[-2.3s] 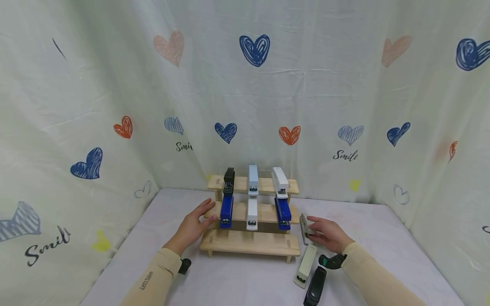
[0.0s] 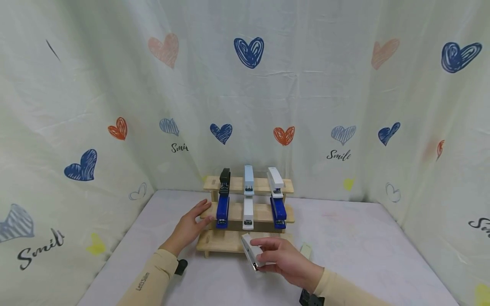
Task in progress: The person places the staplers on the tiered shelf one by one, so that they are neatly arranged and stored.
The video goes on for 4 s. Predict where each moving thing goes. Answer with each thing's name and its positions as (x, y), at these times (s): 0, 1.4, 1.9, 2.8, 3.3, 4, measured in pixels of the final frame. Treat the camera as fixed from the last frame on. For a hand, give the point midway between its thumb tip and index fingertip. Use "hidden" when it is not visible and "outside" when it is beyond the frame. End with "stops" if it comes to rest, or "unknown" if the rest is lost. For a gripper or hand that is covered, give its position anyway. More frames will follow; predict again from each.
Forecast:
gray stapler: (252, 252) (220, 248) stops
right hand: (251, 254) (215, 245) (214, 243) (213, 242) (221, 245) (306, 247)

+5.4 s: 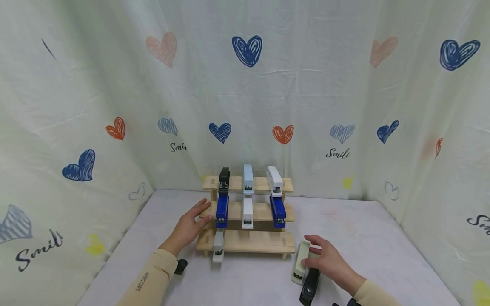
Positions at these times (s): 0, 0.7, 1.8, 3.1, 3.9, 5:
pale green stapler: (301, 261) (300, 261) (301, 252) (301, 250) (300, 249) (308, 244)
right hand: (301, 252) (300, 259) (299, 251) (301, 247) (301, 246) (311, 240)

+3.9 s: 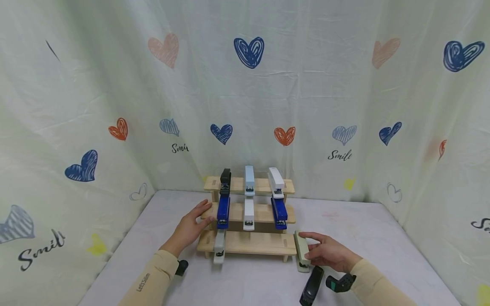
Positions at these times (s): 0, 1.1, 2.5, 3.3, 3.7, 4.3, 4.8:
pale green stapler: (302, 251) (309, 246) (295, 255) (254, 253) (250, 252) (247, 250) (247, 248)
right hand: (302, 248) (312, 242) (297, 251) (253, 249) (248, 248) (248, 247) (248, 243)

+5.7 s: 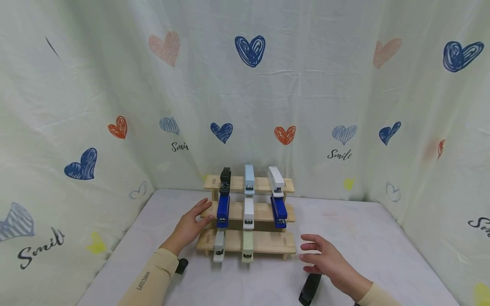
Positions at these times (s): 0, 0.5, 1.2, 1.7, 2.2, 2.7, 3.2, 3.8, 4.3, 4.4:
black stapler: (310, 287) (310, 287) (308, 286) (306, 286) (309, 284) (314, 280) (315, 277) (315, 272) (311, 268) (307, 267)
right hand: (299, 250) (321, 271) (306, 276) (305, 277) (307, 276) (312, 272) (313, 266) (312, 259) (304, 254) (301, 253)

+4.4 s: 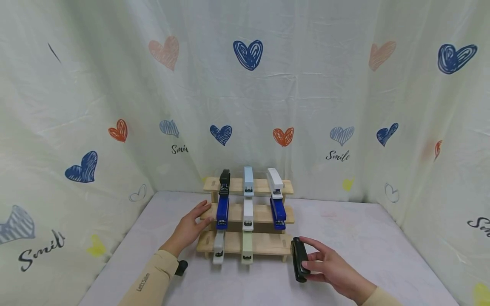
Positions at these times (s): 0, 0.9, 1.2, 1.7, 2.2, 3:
black stapler: (299, 259) (280, 253) (280, 250) (280, 249) stops
right hand: (300, 254) (280, 246) stops

